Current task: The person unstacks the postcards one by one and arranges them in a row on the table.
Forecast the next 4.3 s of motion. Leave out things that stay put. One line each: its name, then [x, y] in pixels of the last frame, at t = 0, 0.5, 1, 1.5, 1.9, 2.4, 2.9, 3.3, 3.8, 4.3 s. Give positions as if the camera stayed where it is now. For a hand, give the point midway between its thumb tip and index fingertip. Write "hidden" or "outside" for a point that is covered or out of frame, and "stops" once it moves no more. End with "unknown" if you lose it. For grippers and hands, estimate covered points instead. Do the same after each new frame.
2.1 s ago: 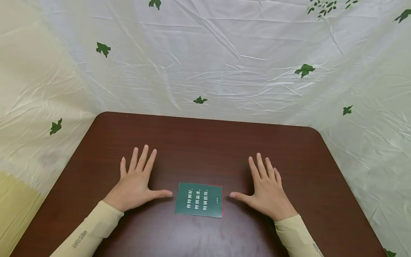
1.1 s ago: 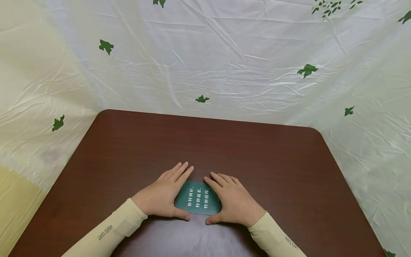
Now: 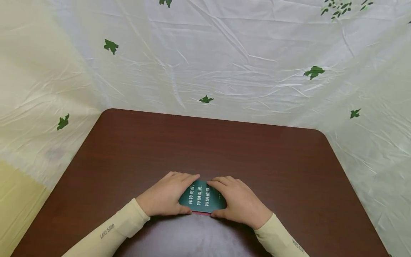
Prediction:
green postcard with three lines of white text: [201, 196] [178, 166] [153, 148] [150, 148] stops
red postcard: hidden [204, 199] [204, 199] [204, 199] [204, 199] [204, 199] [206, 199] [205, 195] [199, 182] [189, 155]
left hand: [203, 191] [179, 161] [155, 144] [152, 145] [151, 144] [182, 157] [204, 194] [203, 192] [199, 180] [191, 152]
right hand: [215, 196] [192, 167] [166, 149] [163, 148] [162, 147] [193, 155] [217, 194] [217, 194] [212, 183] [204, 156]

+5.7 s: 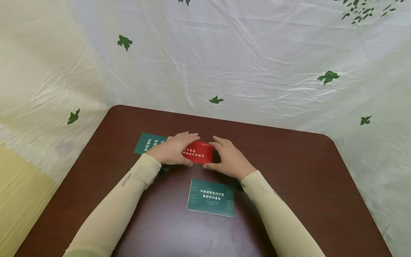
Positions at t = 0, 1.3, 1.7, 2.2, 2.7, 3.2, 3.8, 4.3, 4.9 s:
green postcard with small text and patterned edges: [211, 198] [218, 199] [232, 180] [241, 158] [241, 157] [241, 156] [240, 157] [245, 158] [245, 158]
left hand: [203, 151] [214, 195] [226, 176] [235, 156] [233, 154] [232, 155] [232, 155] [232, 157] [214, 193]
right hand: [213, 155] [225, 198] [238, 179] [246, 159] [244, 157] [243, 157] [243, 158] [241, 162] [229, 198]

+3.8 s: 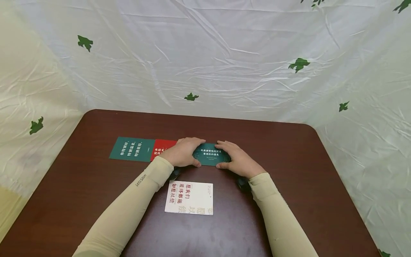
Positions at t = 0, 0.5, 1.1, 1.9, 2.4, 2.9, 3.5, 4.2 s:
white postcard with red text: [189, 198] [189, 198] [189, 196] [189, 196] [193, 191] [231, 160] [247, 155] [248, 155]
left hand: [211, 152] [208, 154] [190, 193] [190, 193] [197, 189] [234, 161] [252, 154] [252, 154]
right hand: [222, 155] [217, 159] [206, 197] [205, 196] [209, 191] [248, 162] [262, 155] [263, 156]

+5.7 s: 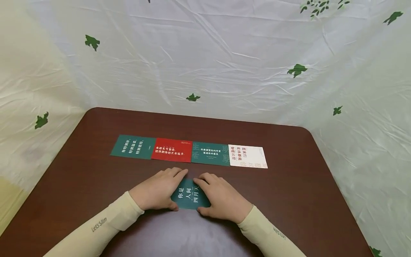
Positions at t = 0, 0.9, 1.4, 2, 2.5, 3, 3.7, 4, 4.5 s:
green postcard with large white characters: [187, 193] [188, 193] [187, 193] [187, 194] [188, 194] [190, 194] [202, 187] [237, 171] [278, 159]
left hand: [191, 188] [190, 190] [191, 190] [192, 192] [192, 191] [193, 190] [205, 185] [238, 170] [278, 158]
right hand: [203, 192] [203, 191] [203, 191] [203, 192] [203, 192] [203, 192] [212, 186] [247, 170] [284, 158]

